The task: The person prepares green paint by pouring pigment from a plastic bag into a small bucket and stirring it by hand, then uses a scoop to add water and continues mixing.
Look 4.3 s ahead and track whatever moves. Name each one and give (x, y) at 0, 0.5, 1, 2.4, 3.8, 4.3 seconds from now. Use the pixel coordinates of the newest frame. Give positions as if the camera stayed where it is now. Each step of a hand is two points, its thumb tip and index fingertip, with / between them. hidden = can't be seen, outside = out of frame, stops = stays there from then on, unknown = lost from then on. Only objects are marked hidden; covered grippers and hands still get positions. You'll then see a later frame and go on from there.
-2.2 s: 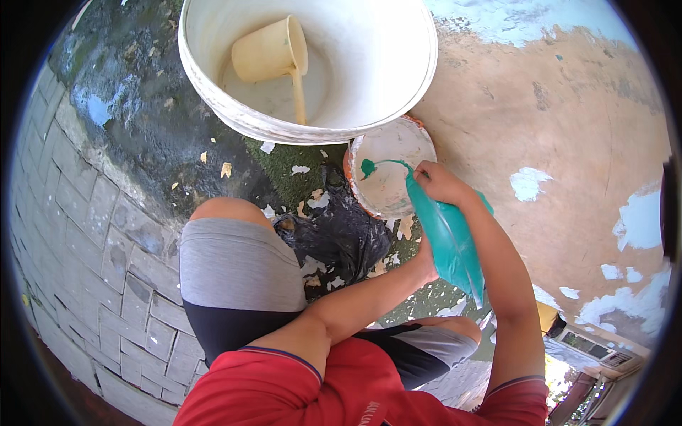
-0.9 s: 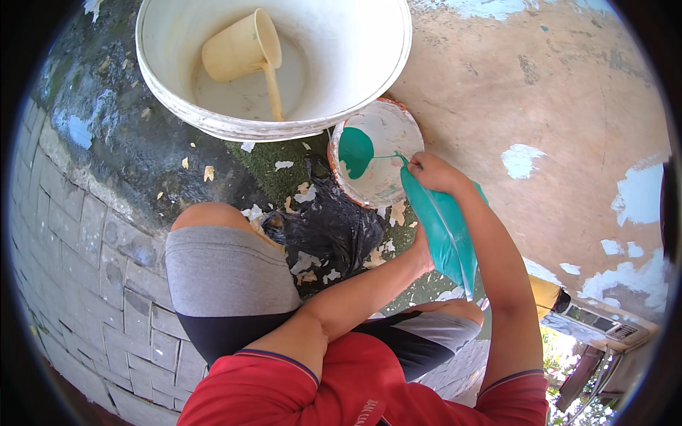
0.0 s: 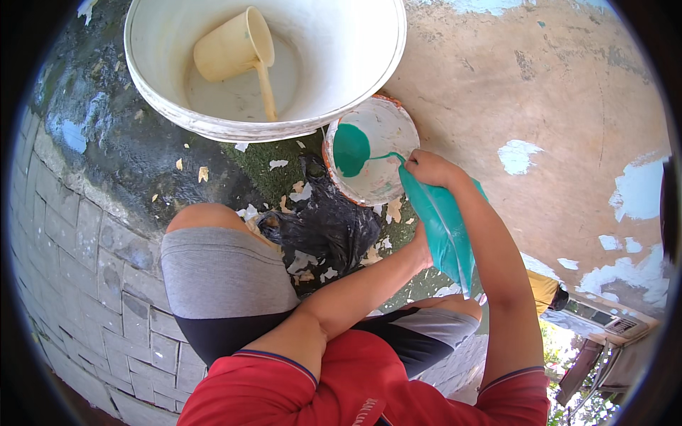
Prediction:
plastic bag of green paint: (441, 224) (440, 221) (443, 219) (442, 217) (441, 207) (439, 208)
left hand: (441, 205)/(462, 213) (440, 198)/(461, 206) (446, 198)/(464, 206) (444, 192)/(465, 203) (446, 175)/(469, 186) (451, 178)/(469, 188)
right hand: (405, 164)/(411, 165) (407, 159)/(413, 163) (404, 156)/(414, 160) (404, 175)/(416, 160) (400, 160)/(417, 150) (401, 167)/(415, 156)

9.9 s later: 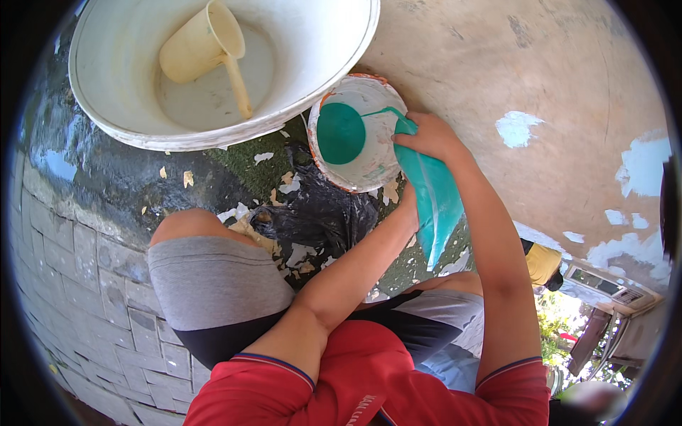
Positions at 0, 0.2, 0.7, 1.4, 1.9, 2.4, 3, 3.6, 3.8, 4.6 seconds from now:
plastic bag of green paint: (432, 190) (430, 191) (431, 193) (430, 200) (431, 205) (425, 206) (427, 205) (424, 208) stops
left hand: (426, 165)/(443, 172) (425, 167)/(441, 173) (424, 169)/(442, 176) (407, 179)/(432, 187) (413, 181)/(433, 188) (408, 186)/(422, 192) (415, 185)/(427, 190) (406, 185)/(422, 192) stops
right hand: (398, 140)/(407, 121) (398, 140)/(408, 119) (396, 143)/(408, 124) (408, 148)/(421, 131) (413, 151)/(424, 141) (419, 142)/(419, 135) (419, 140)/(418, 135) (424, 143)/(422, 140) (422, 145)/(421, 141) (411, 141)/(412, 135)

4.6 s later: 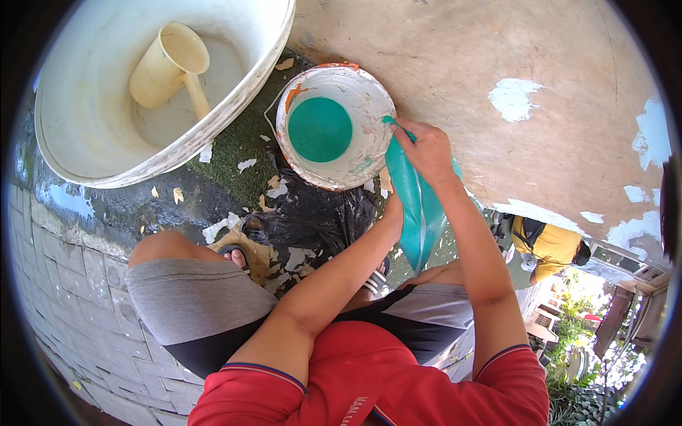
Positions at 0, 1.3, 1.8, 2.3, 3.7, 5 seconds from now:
plastic bag of green paint: (419, 198) (420, 201) (424, 201) (423, 200) (409, 194) (395, 191)
left hand: (404, 176)/(424, 182) (410, 178)/(427, 183) (415, 178)/(432, 181) (416, 177)/(432, 177) (392, 188)/(381, 171) (422, 183)/(418, 170)
right hand: (397, 128)/(398, 122) (390, 133)/(391, 129) (389, 133)/(392, 136) (387, 136)/(389, 135) (417, 140)/(415, 131) (425, 175)/(425, 168)

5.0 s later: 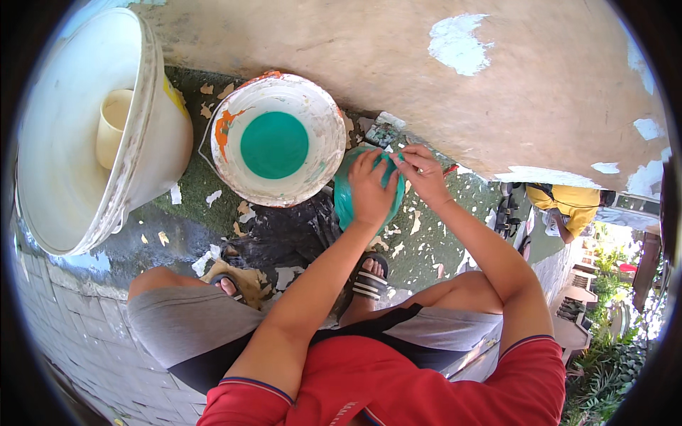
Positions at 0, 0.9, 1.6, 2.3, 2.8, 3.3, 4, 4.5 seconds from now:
plastic bag of green paint: (368, 190) (356, 190) (352, 198) (350, 200) (380, 181) (380, 202) (400, 207) (442, 212)
left hand: (396, 174)/(388, 161) (401, 166)/(399, 165) (402, 166)/(398, 168) (402, 168)/(395, 166) (396, 167)/(389, 168) (387, 161)/(381, 156) (408, 176)/(410, 173) (457, 186)/(457, 183)
right hand: (398, 164)/(396, 156) (394, 142)/(392, 136) (297, 155)/(301, 138) (286, 153)/(293, 134) (280, 144)/(288, 133) (418, 145)/(421, 142) (408, 183)/(414, 175) (449, 194)/(455, 186)

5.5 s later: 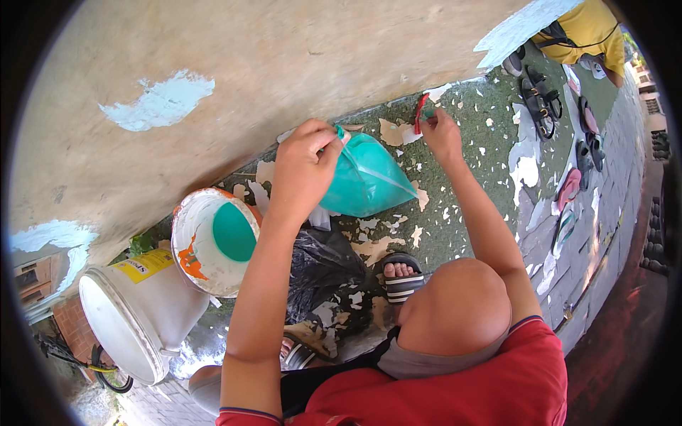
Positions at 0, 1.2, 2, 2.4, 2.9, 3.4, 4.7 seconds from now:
plastic bag of green paint: (364, 178) (358, 180) (345, 184) (350, 184) (353, 186) (357, 186) (347, 187)
red tie strip: (420, 112) (344, 130) (339, 142) (340, 137) (338, 143) (343, 161) (342, 158)
left hand: (342, 139)/(334, 144) (324, 134)/(322, 132) (325, 130)/(329, 137) (325, 136)/(329, 145) (327, 148)/(329, 151) (327, 153)/(328, 155) (324, 158)/(326, 153)
right hand: (420, 122)/(429, 120) (348, 136)/(354, 136) (340, 161)/(353, 147) (347, 138)/(359, 142) (341, 135)/(352, 144) (340, 150)/(346, 155) (347, 145)/(339, 151)

